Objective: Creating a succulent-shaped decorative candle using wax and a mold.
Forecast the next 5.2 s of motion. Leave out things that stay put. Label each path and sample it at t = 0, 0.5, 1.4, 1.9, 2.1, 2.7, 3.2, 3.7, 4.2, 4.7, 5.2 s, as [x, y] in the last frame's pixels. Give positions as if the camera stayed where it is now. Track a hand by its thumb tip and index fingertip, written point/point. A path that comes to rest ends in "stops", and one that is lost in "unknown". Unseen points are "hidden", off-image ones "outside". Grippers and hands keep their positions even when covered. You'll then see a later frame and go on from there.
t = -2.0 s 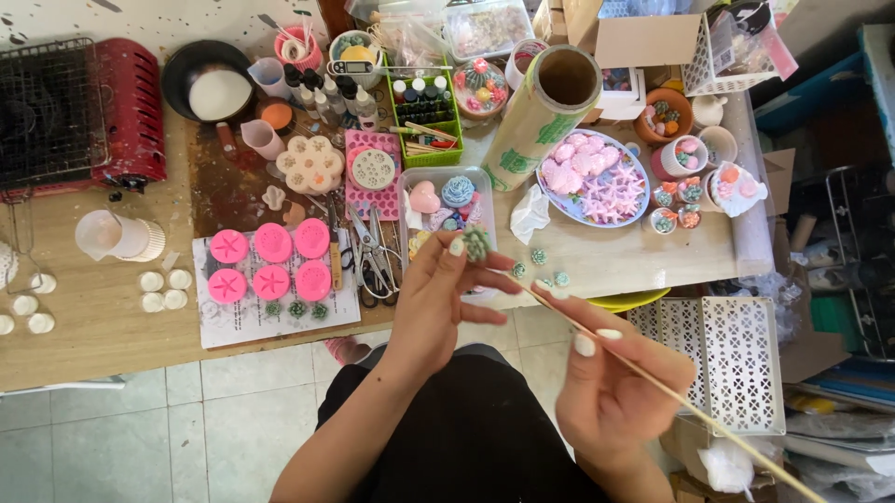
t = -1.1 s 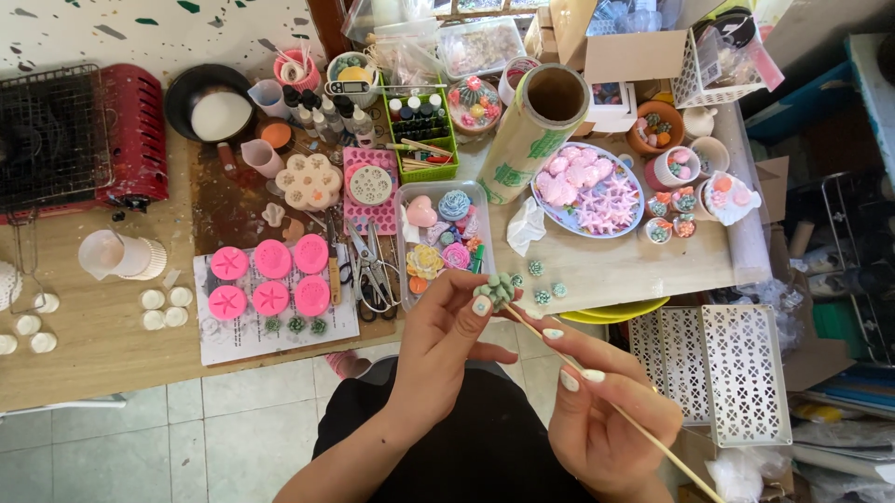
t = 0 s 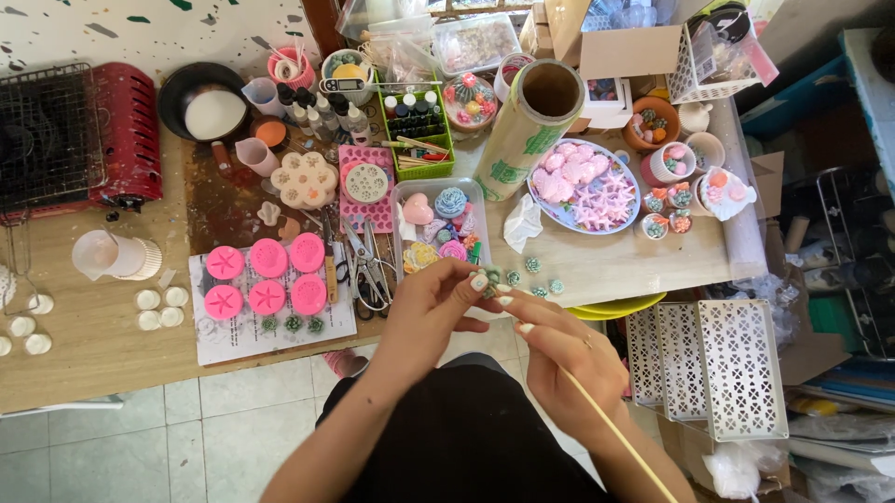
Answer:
long wooden skewer: [594, 408] [555, 335] [632, 397] [723, 398] [717, 400] [716, 373] [627, 384] [625, 368] [591, 371] [588, 375] [598, 376]
green wax succulent: [491, 282] [480, 339] [488, 253] [501, 313] [500, 304] [504, 269] [498, 261] [483, 248] [481, 248] [485, 256] [486, 257]
left hand: [474, 274]/[485, 273] [478, 323]/[474, 342] [480, 255]/[492, 247] [481, 326]/[500, 302] [484, 312]/[504, 296] [493, 293]/[494, 259] [498, 286]/[465, 228] [454, 245]/[483, 234] [451, 246]/[479, 243] [466, 254]/[481, 248] [467, 255]/[481, 246]
right hand: [526, 318]/[534, 322] [511, 340]/[501, 334] [546, 319]/[576, 320] [687, 367]/[705, 374] [653, 370]/[679, 364] [616, 318]/[657, 322] [566, 334]/[590, 337] [560, 310]/[599, 314] [522, 303]/[555, 305] [517, 296]/[535, 297] [515, 292]/[539, 293]

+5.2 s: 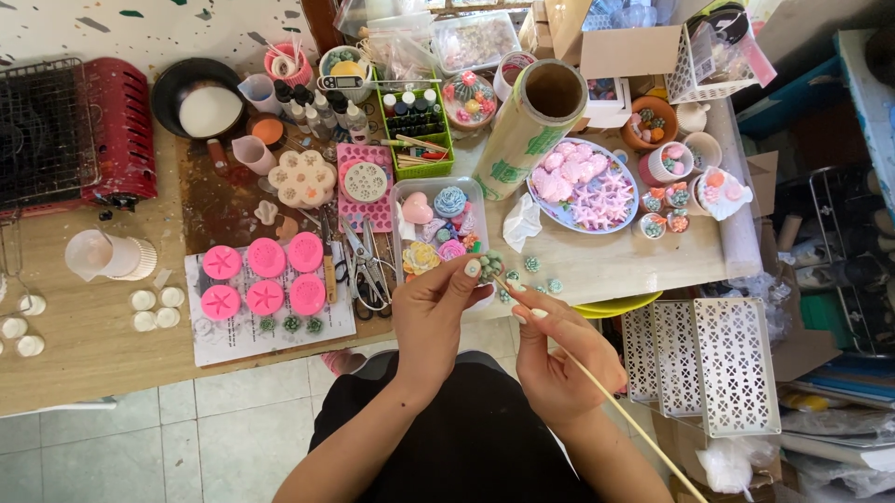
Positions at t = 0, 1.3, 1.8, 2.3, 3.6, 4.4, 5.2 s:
long wooden skewer: [606, 394] [701, 363] [708, 358] [715, 364] [704, 436] [639, 443] [659, 433]
green wax succulent: [488, 268] [499, 292] [504, 293] [508, 296] [503, 303] [497, 335] [494, 309]
left hand: [470, 267]/[483, 257] [485, 299]/[507, 272] [485, 299]/[509, 275] [486, 298]/[508, 277] [479, 306]/[513, 281] [472, 341]/[507, 310] [474, 324]/[500, 285]
right hand: [520, 306]/[544, 309] [552, 313]/[583, 309] [551, 321]/[593, 295] [575, 320]/[602, 313] [627, 386]/[667, 385] [633, 455]/[661, 428] [604, 388]/[655, 395]

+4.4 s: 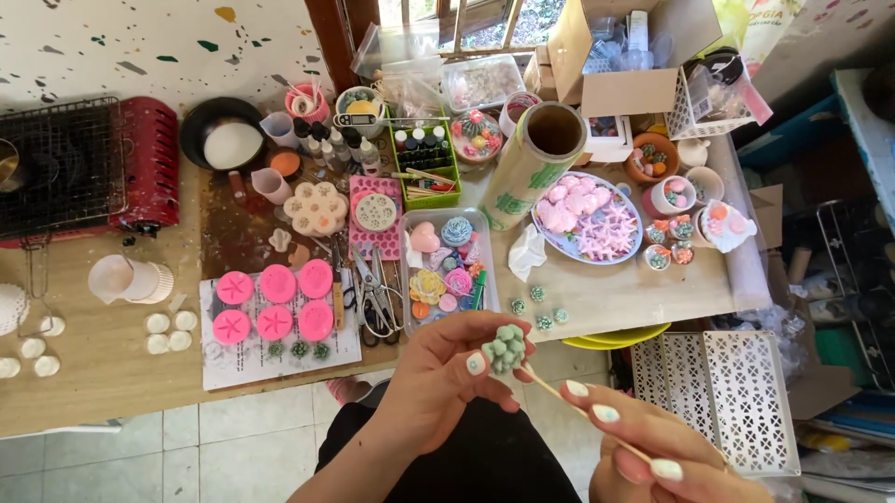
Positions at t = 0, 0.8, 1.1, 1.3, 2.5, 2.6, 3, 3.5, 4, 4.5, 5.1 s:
long wooden skewer: [643, 457] [661, 442] [673, 433] [730, 417] [710, 416] [719, 399] [685, 442] [653, 441] [684, 438] [516, 239] [581, 284]
green wax succulent: [505, 348] [502, 323] [497, 314] [496, 342] [508, 328] [502, 322] [507, 328] [515, 323] [496, 303] [516, 309] [579, 303]
left hand: [481, 352]/[515, 325] [483, 335]/[508, 301] [498, 341]/[495, 291] [514, 364]/[500, 317] [512, 346]/[506, 304] [511, 339]/[500, 299] [519, 363]/[510, 306] [512, 343]/[508, 300] [497, 326]/[488, 280] [521, 338]/[519, 290] [440, 308]/[436, 282]
right hand: [638, 469]/[665, 441] [607, 398]/[656, 405] [630, 386]/[670, 390] [651, 369]/[674, 365] [623, 382]/[655, 365] [656, 384]/[675, 371] [646, 415]/[674, 401] [587, 383]/[605, 372] [632, 404]/[644, 392] [540, 305]/[497, 310] [567, 303]/[581, 305]

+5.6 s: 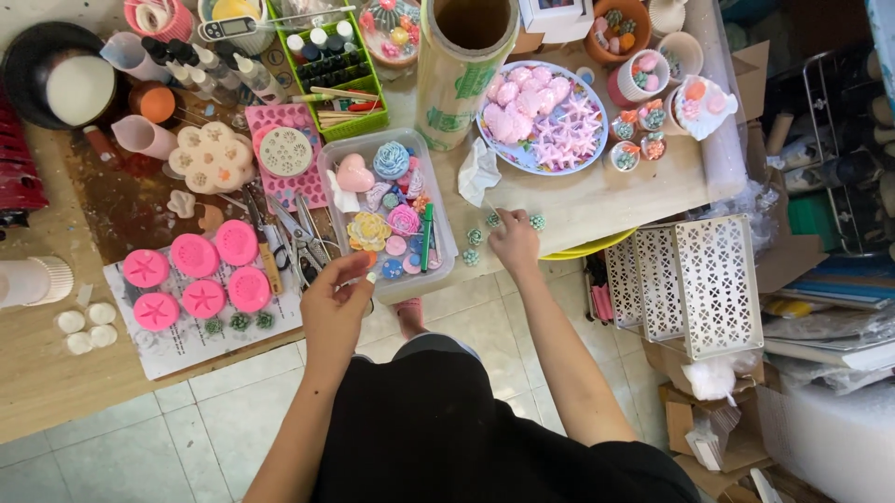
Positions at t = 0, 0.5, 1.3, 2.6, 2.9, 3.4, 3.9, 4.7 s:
long wooden skewer: [489, 205] [504, 241] [597, 459] [558, 448] [531, 425] hidden hidden [536, 213]
green wax succulent: [492, 219] [453, 231] [365, 348] [382, 323] [398, 322] [417, 295] [497, 254] [539, 230]
left hand: [367, 280]/[362, 257] [404, 281]/[405, 260] [411, 300]/[421, 266] [413, 298]/[411, 260] [421, 297]/[426, 262] [425, 283]/[433, 255] [408, 282]/[410, 264] [363, 274]/[374, 267]
right hand: [492, 231]/[500, 209] [457, 239]/[467, 217] [525, 399]/[506, 363] [451, 342]/[452, 339] [452, 331]/[454, 327] [563, 323]/[559, 303] [496, 256]/[509, 239] [518, 235]/[525, 236]

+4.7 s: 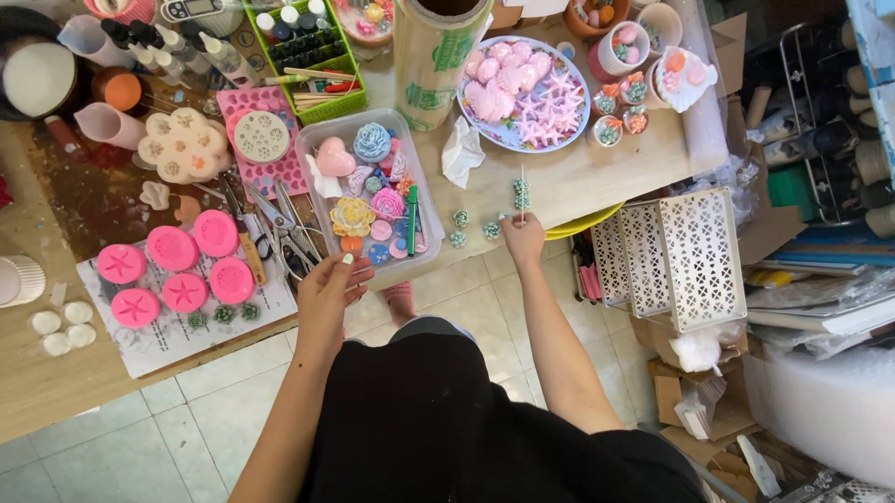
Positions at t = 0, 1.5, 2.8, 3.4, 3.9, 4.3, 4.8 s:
long wooden skewer: [522, 196] [455, 228] [607, 413] [576, 424] [576, 385] [485, 255] [494, 255]
green wax succulent: [457, 238] [454, 248] [404, 282] [409, 283] [409, 278] [408, 324] [424, 364]
small pale teal wax rosette: [505, 219] [478, 225] stops
left hand: [345, 260]/[356, 253] [341, 269]/[349, 257] [414, 287]/[406, 239] [424, 291]/[412, 244] [425, 289]/[413, 243] [438, 319]/[418, 266] [454, 348]/[442, 298]
right hand: [505, 218]/[512, 219] [450, 252]/[463, 239] [525, 356]/[536, 342] [479, 336]/[504, 346] [479, 326]/[513, 326] [491, 260]/[488, 245] [485, 260]/[472, 243]

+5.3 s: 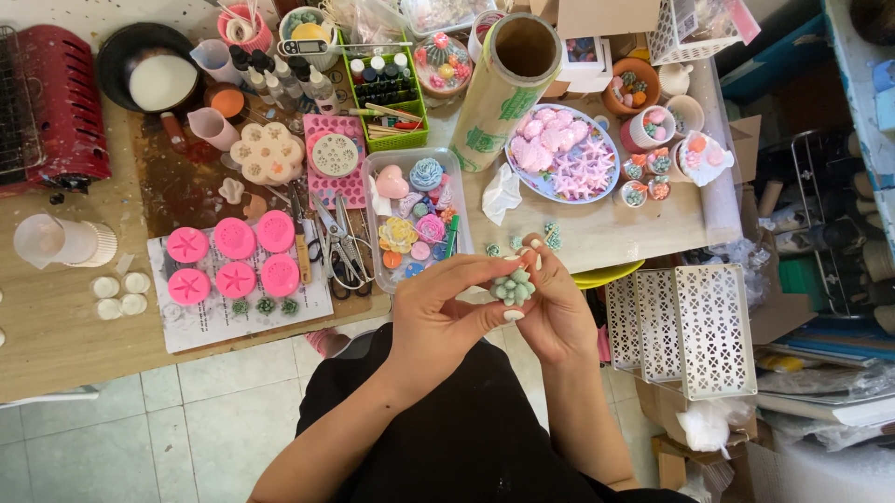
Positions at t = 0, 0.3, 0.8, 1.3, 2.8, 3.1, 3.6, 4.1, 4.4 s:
long wooden skewer: [550, 254] [557, 253] [572, 251] [569, 252] [691, 367] [669, 399] [666, 396] [665, 395] [648, 399]
green wax succulent: [513, 286] [511, 299] [514, 304] [514, 304] [501, 269] stops
left hand: [511, 305]/[512, 259] [493, 300]/[512, 269] [497, 306]/[515, 275] [498, 307]/[514, 276] [465, 267]/[487, 246] [485, 288]/[488, 253] stops
right hand: [540, 259]/[534, 242] [548, 268]/[548, 253] [558, 267]/[555, 262] [555, 265]/[551, 260] [561, 297]/[602, 301] [548, 310]/[587, 319] [543, 310]/[585, 313] [540, 312]/[580, 311] [534, 307]/[575, 313]

